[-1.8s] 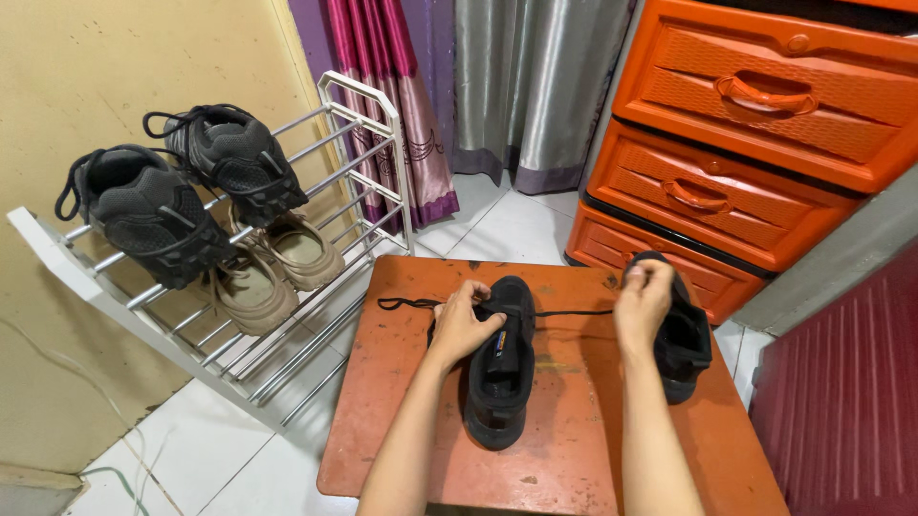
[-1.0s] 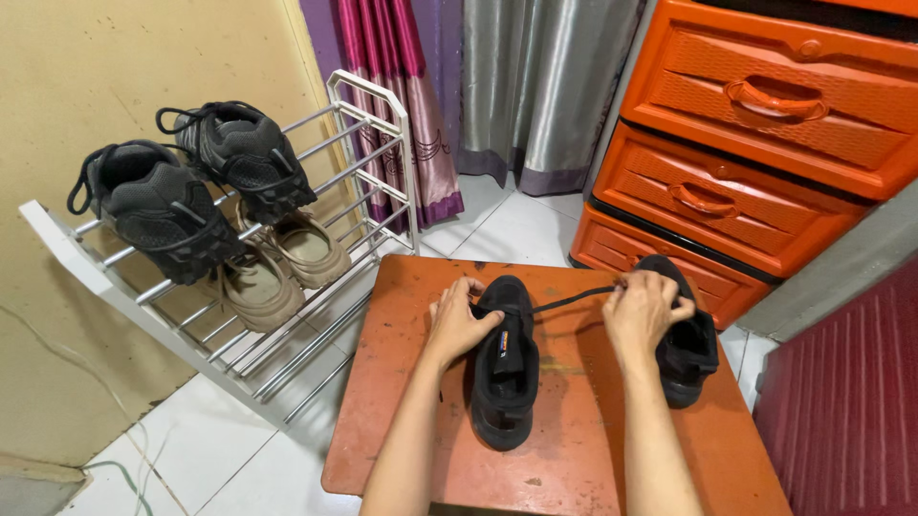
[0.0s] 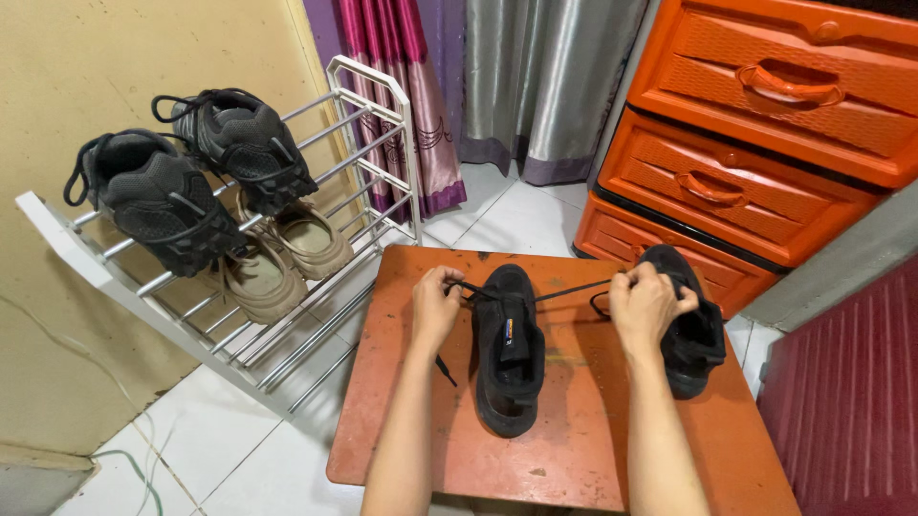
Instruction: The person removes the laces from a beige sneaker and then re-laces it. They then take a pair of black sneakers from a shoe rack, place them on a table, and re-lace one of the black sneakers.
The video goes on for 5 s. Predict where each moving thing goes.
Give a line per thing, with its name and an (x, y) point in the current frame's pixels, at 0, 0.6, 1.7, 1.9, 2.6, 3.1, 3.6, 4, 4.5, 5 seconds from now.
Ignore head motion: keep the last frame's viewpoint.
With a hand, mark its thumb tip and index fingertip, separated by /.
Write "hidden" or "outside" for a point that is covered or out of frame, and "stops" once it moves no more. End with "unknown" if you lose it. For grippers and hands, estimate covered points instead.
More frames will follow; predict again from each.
black shoelace: (516, 297) (495, 299) (503, 296) (506, 295) (508, 298) (512, 285) (536, 242) (532, 214) (539, 162) (565, 179)
left hand: (457, 285)/(458, 275) (428, 274)/(422, 266) (487, 293)/(473, 295) (481, 286)/(471, 293) (460, 271)/(444, 282) (484, 277)/(498, 280) (534, 189)/(544, 202) (548, 156)/(554, 167) (555, 88)/(566, 104) (549, 27)/(562, 29)
right hand: (623, 275)/(627, 284) (547, 301)/(545, 299) (525, 299)/(529, 298) (534, 299)/(537, 301) (559, 282)/(566, 278) (544, 287)/(537, 273) (547, 167)/(534, 184) (546, 129)/(536, 143) (572, 80)/(555, 77) (607, 50)/(592, 33)

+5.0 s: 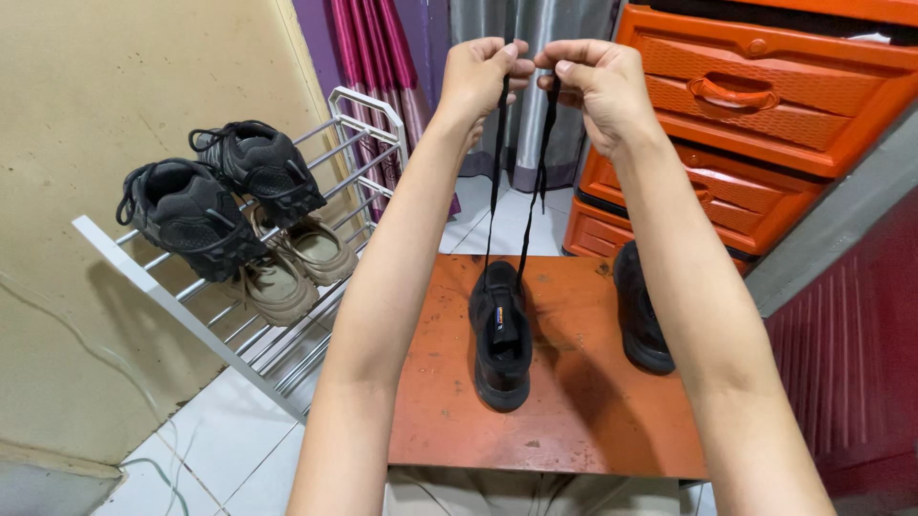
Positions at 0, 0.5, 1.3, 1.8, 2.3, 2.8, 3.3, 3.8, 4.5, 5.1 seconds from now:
black shoelace: (536, 172) (522, 176) (509, 281) (504, 281) (499, 281) (507, 277) (506, 263) (507, 249) (512, 199) (511, 176)
left hand: (513, 46)/(525, 47) (520, 77)/(529, 85) (487, 285)/(475, 287) (468, 277)/(461, 279) (447, 263)/(441, 272) (480, 279)/(481, 295) (481, 253)/(488, 259) (489, 237)/(495, 240) (506, 144)/(508, 160) (517, 103)/(511, 117)
right hand: (559, 62)/(546, 49) (541, 92)/(527, 85) (521, 285)/(519, 279) (519, 288)/(518, 285) (527, 278)/(520, 284) (533, 283)/(536, 297) (529, 266)/(530, 274) (534, 244)/(525, 238) (524, 116)/(501, 124) (518, 75)/(499, 78)

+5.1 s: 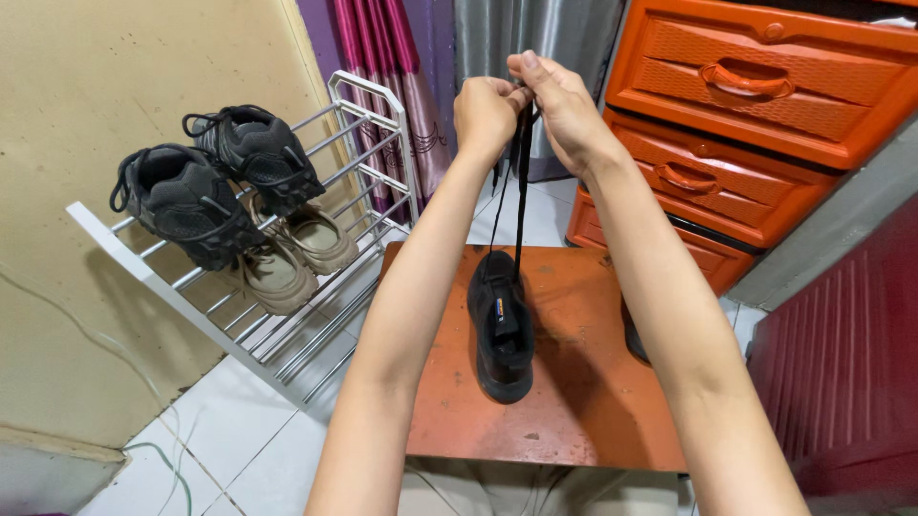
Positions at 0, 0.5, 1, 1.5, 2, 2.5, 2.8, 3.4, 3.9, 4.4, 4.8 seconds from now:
black sneaker: (501, 327) (501, 327) (501, 327) (504, 358) (511, 375) (511, 373) (514, 380) (522, 369) stops
black shoelace: (521, 165) (524, 171) (514, 159) (509, 178) (517, 186) (511, 270) (531, 265) (526, 261) (536, 248) (531, 254) (533, 259)
left hand: (529, 88)/(522, 103) (533, 90)/(539, 106) (524, 76)/(527, 88) (514, 83)/(519, 87) (518, 102)/(523, 107) (500, 235)/(493, 247) (535, 287)/(531, 288) (504, 283)/(507, 255) (539, 257)/(536, 257) (504, 277)/(499, 279) (498, 281)/(492, 281)
right hand: (531, 58)/(511, 62) (540, 61)/(527, 50) (515, 239)/(509, 213) (495, 298)/(500, 307) (513, 272)/(504, 279) (527, 236)/(513, 245) (537, 220)/(520, 229) (585, 195)/(565, 200) (555, 230)/(545, 244) (608, 206)/(592, 203) (644, 202)/(635, 193)

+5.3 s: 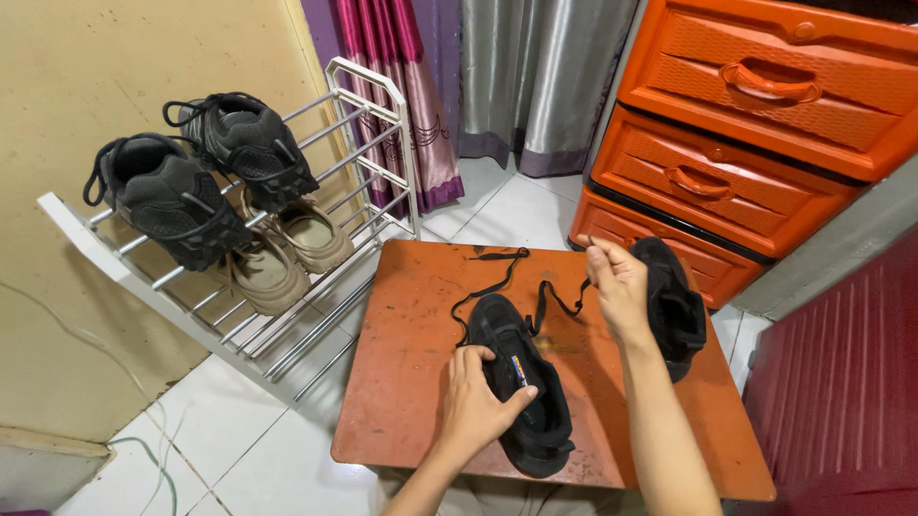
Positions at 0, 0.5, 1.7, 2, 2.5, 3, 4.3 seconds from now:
black sneaker: (521, 384) (521, 346) (515, 342) stops
black shoelace: (539, 304) (500, 289) (503, 284) (503, 295) (489, 296) stops
left hand: (527, 389)/(488, 358) (499, 318)/(499, 305) (488, 317)/(501, 303) (493, 303)/(501, 304) (443, 293)/(450, 293) (452, 291)/(440, 279) (488, 305)/(486, 299)
right hand: (591, 250)/(581, 240) (519, 304)/(515, 298) (514, 300)/(515, 299) (511, 304)/(511, 299) (518, 310)/(513, 295) (532, 304)/(536, 297) (543, 319)/(549, 306)

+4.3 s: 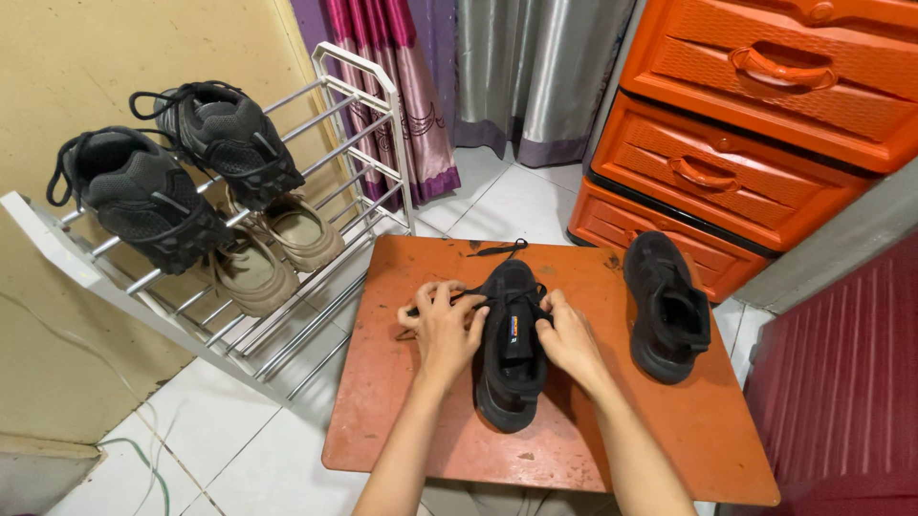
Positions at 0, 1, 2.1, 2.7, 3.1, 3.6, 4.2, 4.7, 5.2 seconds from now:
black shoelace: (488, 294) (494, 302) (480, 302) (499, 284) (512, 265) (490, 264) (480, 266) (470, 271) (467, 279)
left hand: (483, 308)/(481, 302) (474, 306)/(471, 299) (475, 315)/(471, 307) (494, 275)/(502, 276) (504, 269)/(519, 265) (478, 236)/(493, 237) (426, 251)/(436, 248) (383, 250)/(389, 245) (368, 251)/(374, 244)
right hand: (542, 320)/(548, 307) (545, 318)/(548, 305) (536, 327)/(542, 314) (513, 299)/(514, 292) (505, 285)/(500, 292) (500, 295)/(501, 277) (525, 281)/(528, 284) (542, 289)/(547, 297) (549, 287)/(551, 288)

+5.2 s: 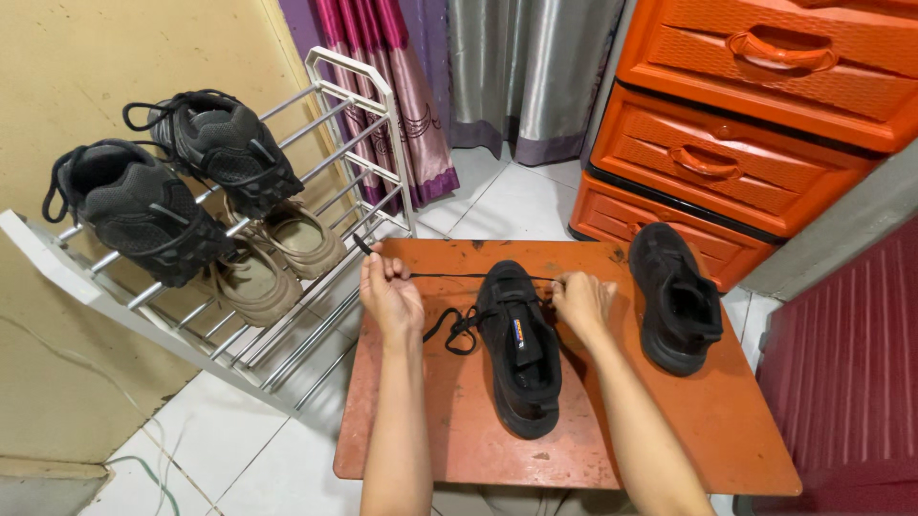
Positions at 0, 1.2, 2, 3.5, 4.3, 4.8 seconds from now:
black shoelace: (470, 277) (529, 289) (530, 291) (559, 295) (520, 302) (520, 300)
left hand: (370, 253)/(377, 246) (532, 305)/(525, 300) (536, 307)/(529, 301) (511, 299)/(494, 271) (494, 303)/(487, 309) (500, 302)/(495, 307)
right hand: (553, 282)/(556, 282) (551, 302)/(540, 304) (544, 300)/(541, 305) (685, 261)/(689, 256) (567, 305)/(572, 307) (559, 310)/(554, 289)

